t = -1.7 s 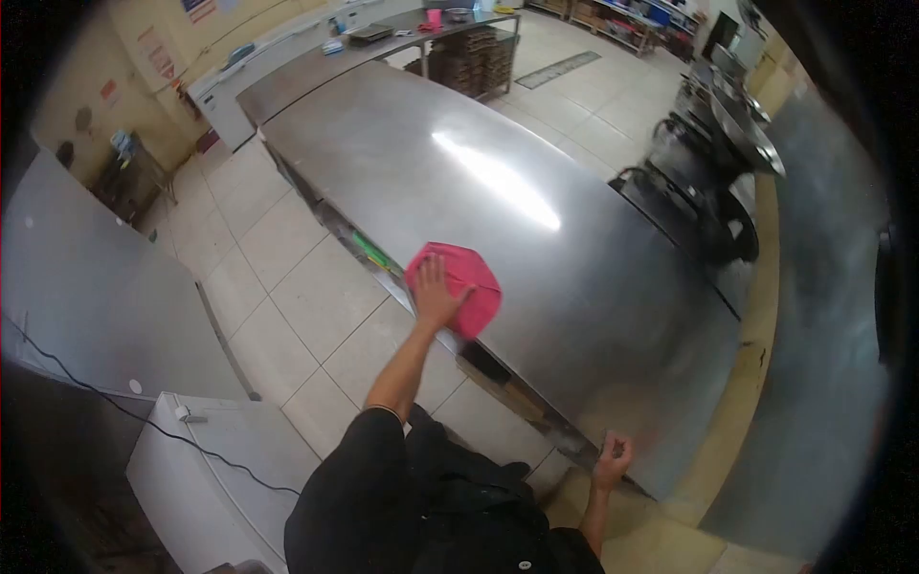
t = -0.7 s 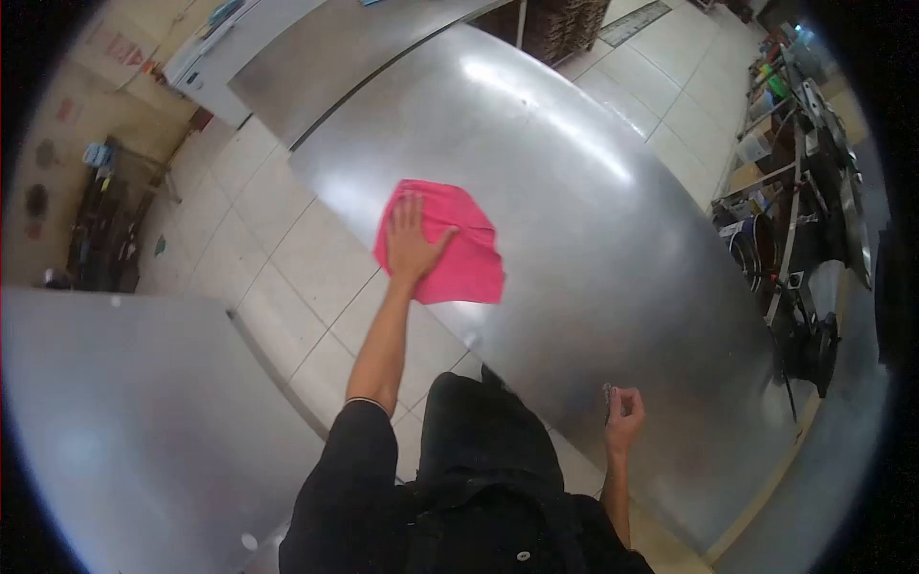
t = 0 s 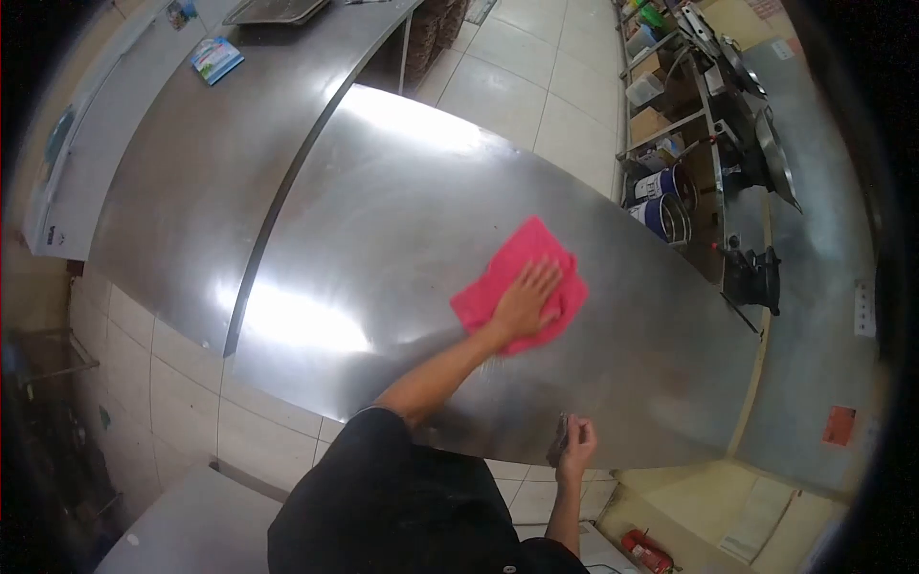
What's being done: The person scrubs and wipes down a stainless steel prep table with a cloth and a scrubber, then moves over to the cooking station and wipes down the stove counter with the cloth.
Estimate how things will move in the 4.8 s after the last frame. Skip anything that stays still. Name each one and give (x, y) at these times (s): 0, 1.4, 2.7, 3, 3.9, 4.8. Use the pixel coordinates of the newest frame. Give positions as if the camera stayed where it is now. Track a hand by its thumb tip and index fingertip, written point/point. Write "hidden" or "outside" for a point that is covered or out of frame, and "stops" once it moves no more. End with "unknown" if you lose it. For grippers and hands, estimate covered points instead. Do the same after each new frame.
pink cloth: (523, 287) hidden (362, 303) (408, 267) (516, 187) (498, 285)
gray scrubber: (561, 436) (441, 227) (513, 222) (503, 240) (587, 340) (586, 340)
right hand: (575, 416)/(572, 428) (470, 225)/(466, 202) (507, 233)/(506, 231) (508, 232)/(506, 230) (588, 335)/(591, 335) (589, 334)/(591, 336)

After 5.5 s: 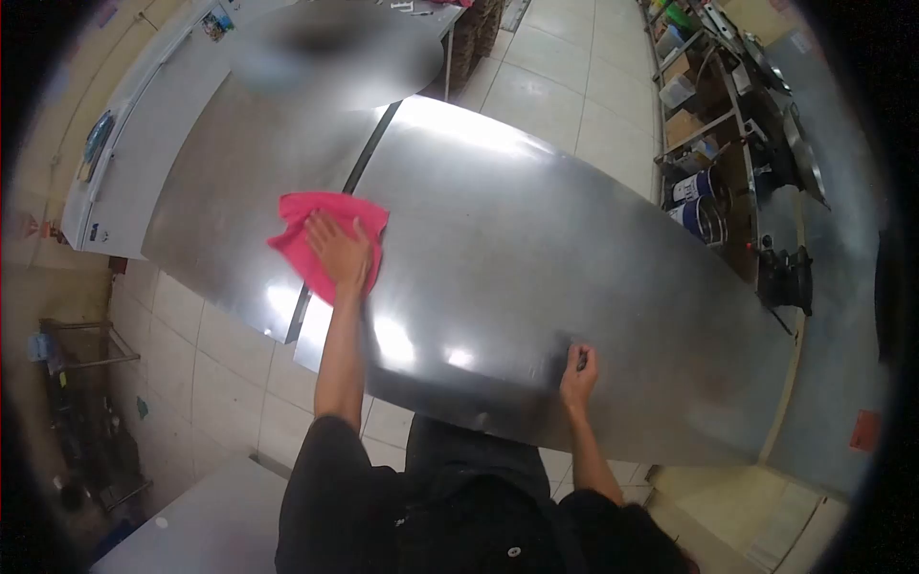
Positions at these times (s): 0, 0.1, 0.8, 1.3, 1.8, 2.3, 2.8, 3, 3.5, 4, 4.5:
pink cloth: (333, 241) (375, 197) (531, 211) (602, 190) (628, 423) (407, 354) (361, 344) (443, 385) (659, 413) (755, 340) (713, 468)
gray scrubber: (579, 357) (578, 375) (619, 377) (665, 388) (663, 418) (554, 465) (558, 512) (562, 549) (585, 545) (646, 553) (648, 536)
left hand: (360, 220)/(324, 209) (414, 186)/(379, 171) (530, 225)/(525, 190) (625, 199)/(618, 169) (614, 459)/(634, 439) (404, 373)/(390, 334) (377, 353)/(345, 333) (472, 388)/(446, 367) (668, 425)/(672, 397) (758, 358)/(761, 337) (702, 483)/(706, 478)
right hand: (575, 349)/(576, 350) (575, 368)/(576, 369) (623, 370)/(620, 372) (668, 379)/(664, 382) (669, 414)/(667, 414) (560, 460)/(561, 457) (561, 508)/(561, 510) (567, 542)/(561, 545) (591, 541)/(585, 545) (652, 546)/(646, 550) (653, 531)/(647, 536)

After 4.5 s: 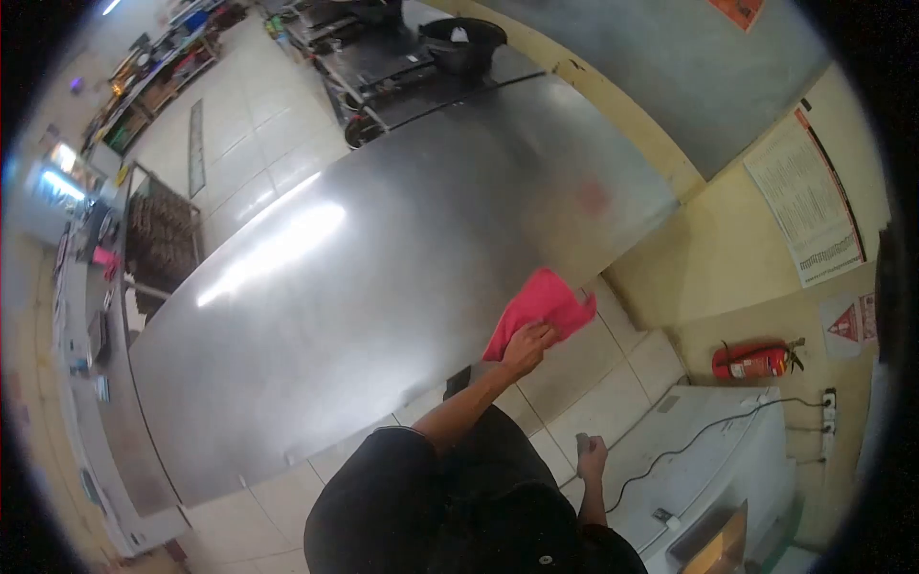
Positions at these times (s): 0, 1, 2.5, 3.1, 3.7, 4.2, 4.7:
pink cloth: (541, 311) outside (125, 543) (101, 495) (73, 417) (60, 357) (45, 295)
gray scrubber: (584, 445) (396, 516) (134, 548) (97, 490) (71, 425) (57, 366) (55, 302)
left hand: (545, 343)/(553, 328) outside (128, 550)/(127, 545) (101, 499)/(102, 496) (69, 432)/(70, 422) (58, 367)/(61, 362) (55, 303)/(59, 300)
right hand: (583, 436)/(584, 444) (385, 512)/(399, 510) (129, 545)/(135, 545) (96, 489)/(99, 490) (70, 416)/(73, 418) (57, 358)/(60, 358) (44, 292)/(45, 290)

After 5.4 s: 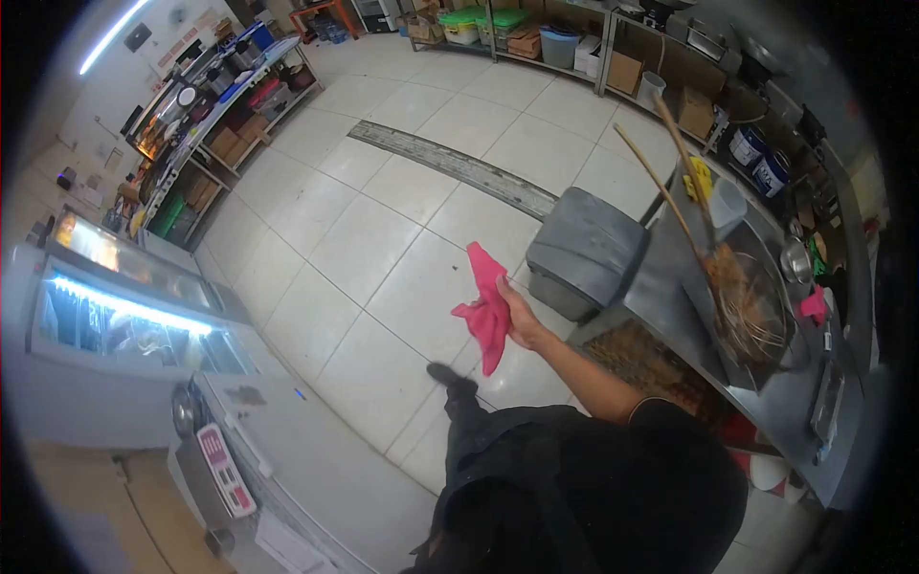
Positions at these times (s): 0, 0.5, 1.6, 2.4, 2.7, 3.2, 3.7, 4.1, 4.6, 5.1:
pink cloth: (485, 309) (547, 297) (593, 129) (699, 82) (723, 68) (748, 64) (737, 66) (725, 59) (783, 93) (812, 112)
gray scrubber: (399, 412) (335, 281) (486, 69) (649, 35) (671, 31) (681, 26) hidden hidden hidden hidden
left hand: (436, 494)/(431, 493) (345, 278)/(343, 279) (496, 71)/(490, 76) (650, 34)/(647, 38) (672, 29)/(668, 32) (682, 29)/(674, 23) (700, 64)/(695, 62) (700, 83)/(700, 83) (748, 77)/(747, 79) (790, 106)/(787, 97)
right hand: (503, 276)/(482, 288) (538, 284)/(541, 294) (594, 122)/(591, 129) (700, 81)/(695, 82) (729, 67)/(729, 71) (749, 62)/(750, 64) (732, 64)/(733, 64) (727, 61)/(725, 61) (789, 95)/(785, 94) (814, 113)/(814, 115)

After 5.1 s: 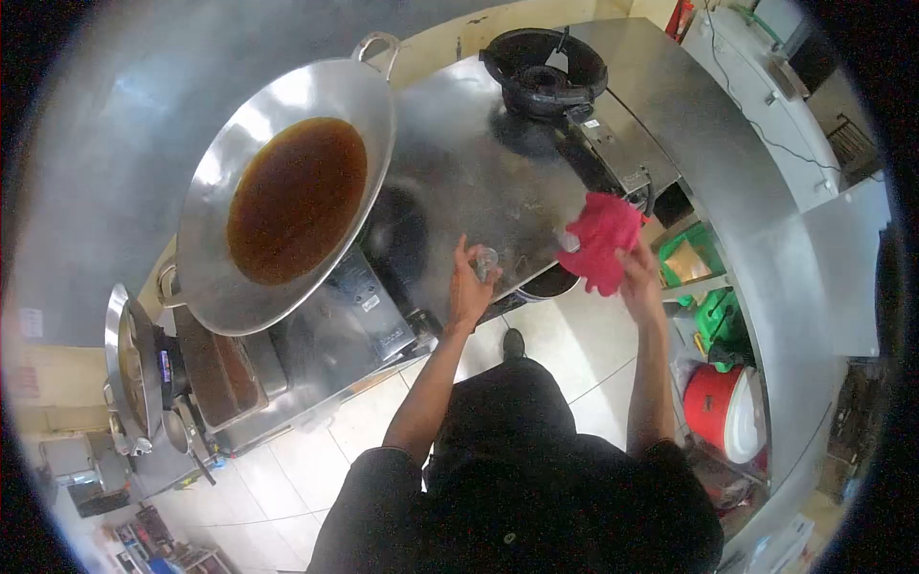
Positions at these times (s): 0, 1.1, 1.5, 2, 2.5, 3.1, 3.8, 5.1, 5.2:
pink cloth: (602, 243) (459, 276) (567, 202) (477, 135) (400, 141) (419, 185) (466, 292) (606, 192) (593, 210)
small clear plastic cup: (485, 263) (407, 446) (412, 500) (439, 472) (448, 461) (460, 447) (464, 479) (575, 438) (585, 450)
left hand: (500, 270)/(465, 238) (423, 442)/(388, 431) (422, 488)/(392, 490) (451, 453)/(416, 460) (473, 455)/(436, 465) (470, 435)/(446, 425) (479, 473)/(454, 474) (584, 424)/(571, 424) (596, 431)/(581, 439)
right hand: (616, 248)/(611, 226) (452, 299)/(442, 273) (531, 196)/(559, 176) (459, 143)/(463, 116) (382, 155)/(375, 141) (416, 205)/(402, 192) (455, 310)/(442, 290) (628, 224)/(611, 209) (600, 244)/(587, 227)

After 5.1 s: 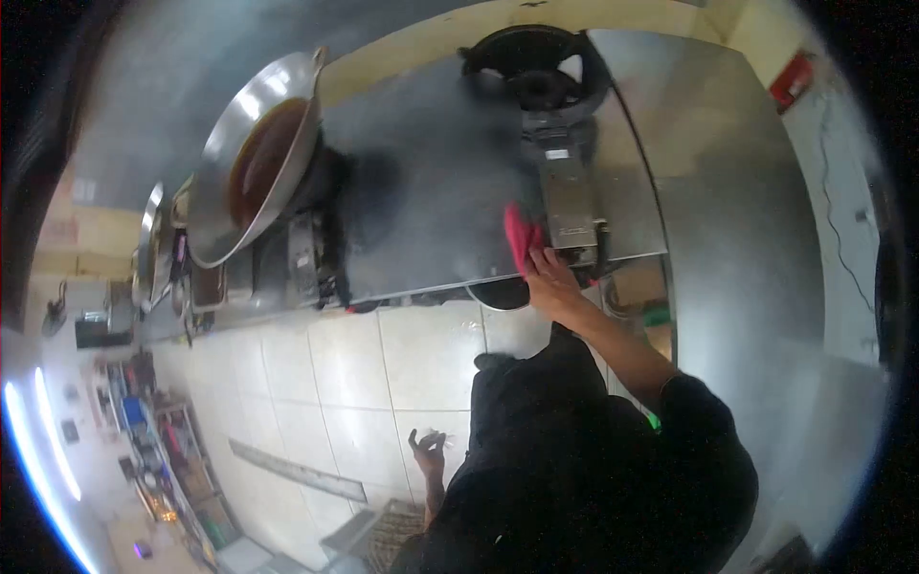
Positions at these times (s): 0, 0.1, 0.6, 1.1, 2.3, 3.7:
pink cloth: (523, 240) (519, 251) (509, 318) (488, 284) (355, 238) (685, 212)
small clear plastic cup: (432, 442) (437, 456) (469, 478) (443, 489) (447, 489) (448, 453)
left hand: (440, 435)/(426, 428) (446, 447)/(434, 446) (473, 469)/(458, 470) (451, 479)/(429, 487) (448, 480)/(431, 488) (459, 446)/(432, 438)
right hand: (531, 284)/(521, 260) (510, 288)/(501, 265) (502, 305)/(501, 306) (502, 301)/(488, 289) (368, 263)/(357, 256) (660, 216)/(653, 194)

